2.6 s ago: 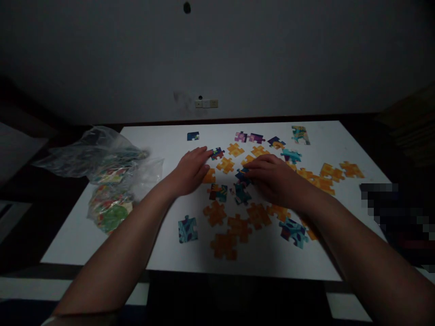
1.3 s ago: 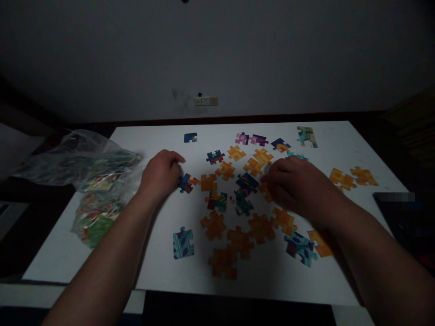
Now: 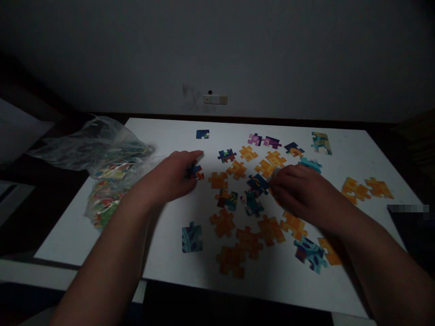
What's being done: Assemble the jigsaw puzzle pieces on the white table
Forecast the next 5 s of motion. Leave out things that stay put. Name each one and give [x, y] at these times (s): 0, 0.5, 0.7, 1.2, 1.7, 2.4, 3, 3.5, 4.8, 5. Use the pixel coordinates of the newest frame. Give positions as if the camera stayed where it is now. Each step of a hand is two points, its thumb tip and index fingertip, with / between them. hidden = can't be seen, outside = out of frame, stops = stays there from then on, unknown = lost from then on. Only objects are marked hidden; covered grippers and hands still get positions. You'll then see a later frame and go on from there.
blue puzzle piece with orange and maroon patches: [196, 173] [196, 172] [197, 173] [197, 173] [197, 172] [200, 170] [200, 173] [202, 166] [209, 162] [206, 159]
left hand: [194, 178]/[206, 157] [193, 177]/[210, 156] [194, 177]/[211, 157] [202, 181]/[204, 165] [200, 178]/[203, 170] [202, 177]/[205, 169] [204, 179]/[207, 179] [212, 169]/[209, 170] [220, 167]/[214, 167] [217, 163]/[211, 164]
right hand: [276, 188]/[271, 191] [275, 189]/[270, 191] [275, 188]/[269, 190] [275, 188]/[268, 189] [275, 188]/[268, 190] [274, 187]/[267, 189] [297, 178]/[291, 179] [321, 170]/[312, 170] [299, 182]/[301, 191] [294, 183]/[294, 191]

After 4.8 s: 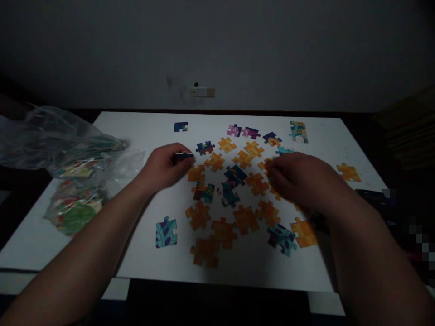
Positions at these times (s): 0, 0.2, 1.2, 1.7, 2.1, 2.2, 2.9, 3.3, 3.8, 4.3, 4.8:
blue puzzle piece with orange and maroon patches: [183, 155] [181, 153] [182, 150] [183, 149] [186, 151] [187, 151] [186, 150] [187, 152] [192, 158] [191, 155] [189, 149]
orange puzzle piece: hidden hidden hidden [319, 158] [302, 171] hidden hidden hidden [281, 167] [283, 170] [305, 144]
right hand: [274, 171]/[276, 180] [268, 172]/[270, 180] outside [312, 151]/[317, 158] [293, 178]/[299, 169] unknown

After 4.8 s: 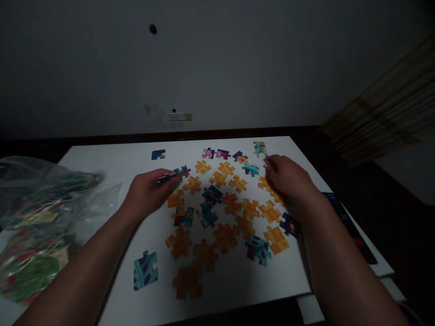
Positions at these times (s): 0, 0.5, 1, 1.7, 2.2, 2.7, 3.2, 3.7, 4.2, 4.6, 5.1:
blue puzzle piece with orange and maroon patches: [167, 177] [171, 173] [171, 176] [181, 185] [183, 187] [181, 190] [181, 189] [179, 181] [202, 186] [217, 166] [213, 171]
navy puzzle piece with a yellow patch: [240, 158] [237, 156] [239, 156] [198, 175] [198, 179] [199, 180] [201, 179] hidden hidden hidden hidden
orange puzzle piece: [266, 161] hidden hidden [271, 171] stops
left hand: [180, 179]/[177, 178] [169, 174]/[176, 172] [170, 176]/[177, 176] [182, 185]/[188, 188] [186, 187]/[190, 189] [177, 176]/[187, 185] [177, 180]/[190, 187] [186, 193]/[188, 180] [185, 202]/[185, 196] [178, 176]/[175, 167] [183, 170]/[173, 167]
right hand: [269, 165]/[267, 160] [241, 164]/[235, 156] [241, 161]/[236, 153] [193, 180]/[201, 176] [190, 185]/[203, 183] [190, 185]/[204, 183] [192, 186]/[204, 184] [221, 184]/[217, 185] [209, 189]/[207, 189] [221, 168]/[223, 170] [216, 171]/[219, 174]

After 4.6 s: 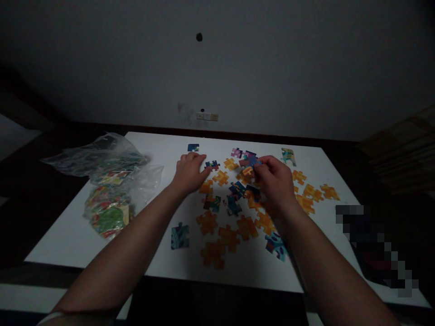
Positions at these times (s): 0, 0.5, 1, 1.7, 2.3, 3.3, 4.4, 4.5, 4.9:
blue puzzle piece with orange and maroon patches: [249, 163] [247, 166] [235, 175] [235, 178] [239, 174] stops
blue and maroon puzzle piece with green marks: [211, 166] [215, 158] [226, 161] [224, 163] [223, 163] [221, 162] [218, 160] stops
left hand: [209, 168]/[206, 159] [217, 162]/[209, 158] [228, 165]/[220, 158] [224, 163]/[220, 157] [224, 165]/[219, 157] [223, 166]/[217, 157] [220, 163]/[214, 155] stops
right hand: [254, 164]/[254, 167] [250, 167]/[251, 169] [237, 175]/[241, 180] [237, 176]/[242, 181] [242, 172]/[244, 177] [242, 172]/[243, 176] [244, 172]/[246, 177] stops

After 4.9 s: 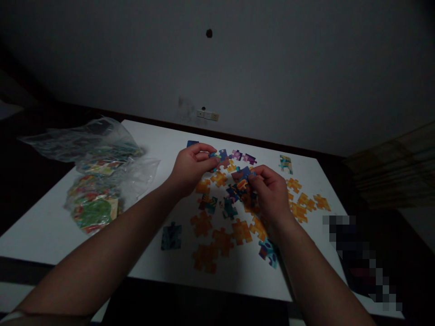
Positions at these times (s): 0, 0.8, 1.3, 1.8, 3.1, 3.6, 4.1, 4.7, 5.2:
blue puzzle piece with orange and maroon patches: [241, 177] [241, 177] [258, 185] [269, 166] [255, 194] [251, 185] [246, 176] [236, 170] [235, 172]
navy puzzle piece with a yellow patch: hidden hidden hidden [250, 198] hidden [238, 189] [233, 174] hidden hidden
blue and maroon puzzle piece with green marks: [220, 158] [221, 160] [212, 159] [200, 160] [204, 163] [224, 176] [216, 166] stops
left hand: [221, 161]/[215, 154] [221, 162]/[215, 155] [214, 163]/[208, 155] [205, 165]/[204, 160] [206, 166]/[206, 165] [240, 187]/[237, 181] [233, 176]/[228, 166] [233, 168]/[226, 161] [235, 170]/[229, 165]
right hand: [245, 174]/[247, 180] [244, 174]/[245, 181] [259, 174]/[260, 183] [274, 162]/[277, 154] [245, 197]/[246, 193] [240, 179]/[240, 182] [247, 172]/[247, 163] [241, 173]/[249, 170] [239, 173]/[247, 170]

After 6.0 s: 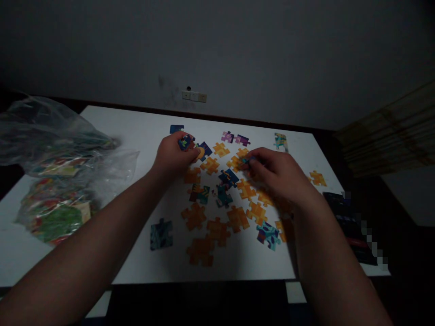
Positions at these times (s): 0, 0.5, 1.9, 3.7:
navy puzzle piece with a yellow patch: [203, 151] [216, 150] [194, 152] [194, 152]
blue and maroon puzzle piece with green marks: [186, 141] [192, 140] [174, 138] [170, 144]
dark teal patterned puzzle piece: [222, 197] [222, 197] [222, 193] [347, 138]
left hand: [200, 151]/[194, 144] [214, 149]/[200, 146] [180, 149]/[179, 140] [178, 151]/[173, 145]
right hand: [249, 163]/[245, 163] [251, 154]/[246, 151] [225, 201]/[219, 186] [294, 132]/[295, 117]

